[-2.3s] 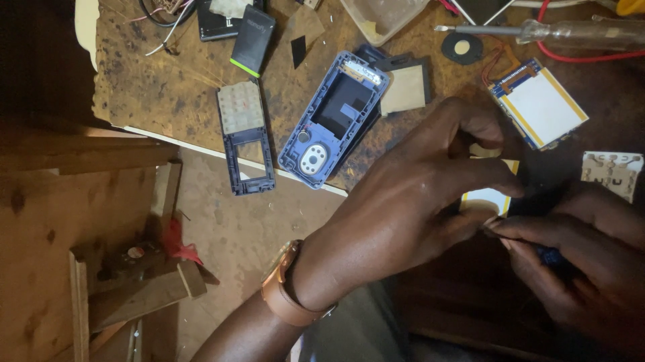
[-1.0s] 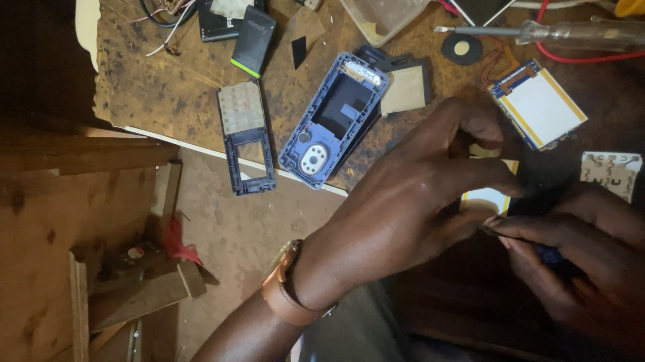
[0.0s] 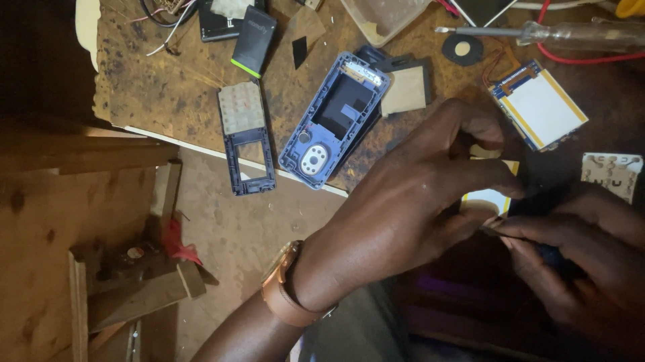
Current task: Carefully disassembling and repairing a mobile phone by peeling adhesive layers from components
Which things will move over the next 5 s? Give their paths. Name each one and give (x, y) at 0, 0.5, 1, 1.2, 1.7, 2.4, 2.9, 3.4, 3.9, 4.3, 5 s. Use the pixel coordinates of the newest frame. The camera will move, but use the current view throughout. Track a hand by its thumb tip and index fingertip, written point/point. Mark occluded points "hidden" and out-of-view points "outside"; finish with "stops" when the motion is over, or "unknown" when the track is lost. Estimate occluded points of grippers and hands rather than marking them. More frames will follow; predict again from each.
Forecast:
small white LCD screen with yellow edges: (489, 192) (490, 191) (489, 191) (489, 192) (489, 192) (491, 191) (489, 192) (488, 192) (488, 192) (489, 194) (506, 187)
thin dark scraping blade: (506, 236) (507, 237) (507, 234) (506, 238) (506, 238) (507, 236) (506, 237) (505, 235) (507, 238) (551, 231) hidden
left hand: (491, 208)/(516, 191) (491, 208)/(520, 187) (492, 206)/(522, 188) (488, 206)/(522, 189) (492, 207)/(521, 190) (493, 203)/(518, 187) (497, 206)/(520, 189) (490, 210)/(521, 187) (488, 210)/(519, 188) (501, 216)/(547, 175) (523, 209)/(537, 178)
right hand: (511, 243)/(498, 224) (511, 244)/(498, 225) (515, 243)/(500, 222) (513, 244)/(499, 226) (511, 244)/(498, 225) (512, 241)/(499, 223) (512, 244)/(494, 227) (514, 244)/(497, 225) (512, 243)/(498, 226) (551, 242)/(546, 229) outside

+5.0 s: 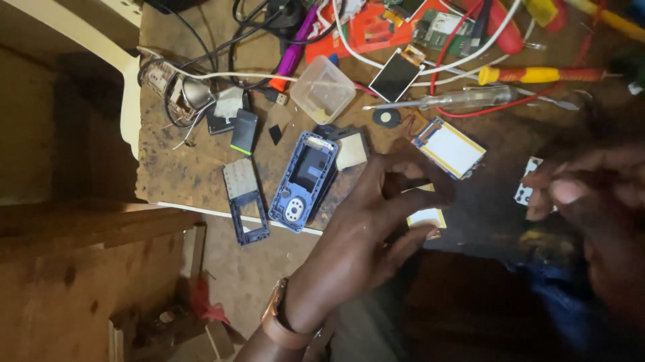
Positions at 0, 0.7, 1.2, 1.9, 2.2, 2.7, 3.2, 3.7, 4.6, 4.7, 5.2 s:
small white LCD screen with yellow edges: (425, 209) (432, 199) (419, 207) (424, 225) (417, 221) (413, 221) (418, 221) stops
thin dark scraping blade: hidden hidden hidden (517, 223) (489, 219) (492, 216) (487, 217) (495, 212) stops
left hand: (436, 226)/(449, 201) (427, 217)/(461, 191) (426, 224)/(437, 188) (462, 230)/(446, 221) (454, 225)/(458, 203) (452, 213)/(456, 215) (449, 210)/(450, 211) (450, 208)/(452, 210) (450, 206)/(453, 213) stops
right hand: (561, 177)/(556, 177) (555, 185)/(541, 182) (550, 190)/(545, 187) (525, 223)/(520, 222) (487, 227)/(491, 210) (481, 223)/(475, 216) (478, 223)/(479, 217) (482, 217)/(475, 221) (485, 218)/(497, 214) (481, 220)/(497, 213) (480, 221)/(495, 222)

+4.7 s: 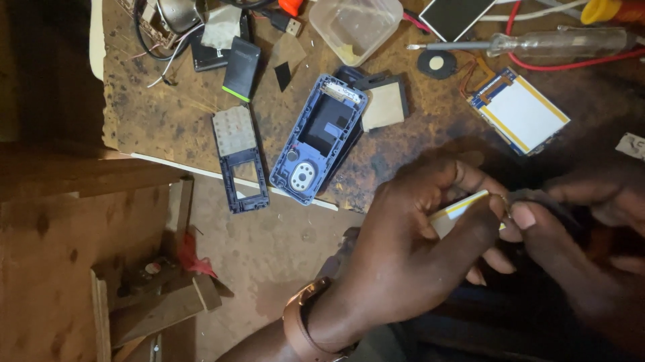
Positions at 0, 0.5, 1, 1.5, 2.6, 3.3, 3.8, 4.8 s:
left hand: (503, 201)/(502, 210) (508, 199)/(505, 211) (509, 203)/(507, 212) (508, 200)/(506, 210) (516, 207)/(505, 221) (513, 205)/(509, 216) (515, 205)/(509, 216) (509, 203)/(510, 212)
right hand: (522, 212)/(541, 203) (521, 213)/(539, 214) (512, 213)/(522, 216) (513, 213)/(524, 221) (506, 216)/(523, 219) (514, 214)/(529, 222) (510, 216)/(523, 224) (516, 215)/(541, 213)

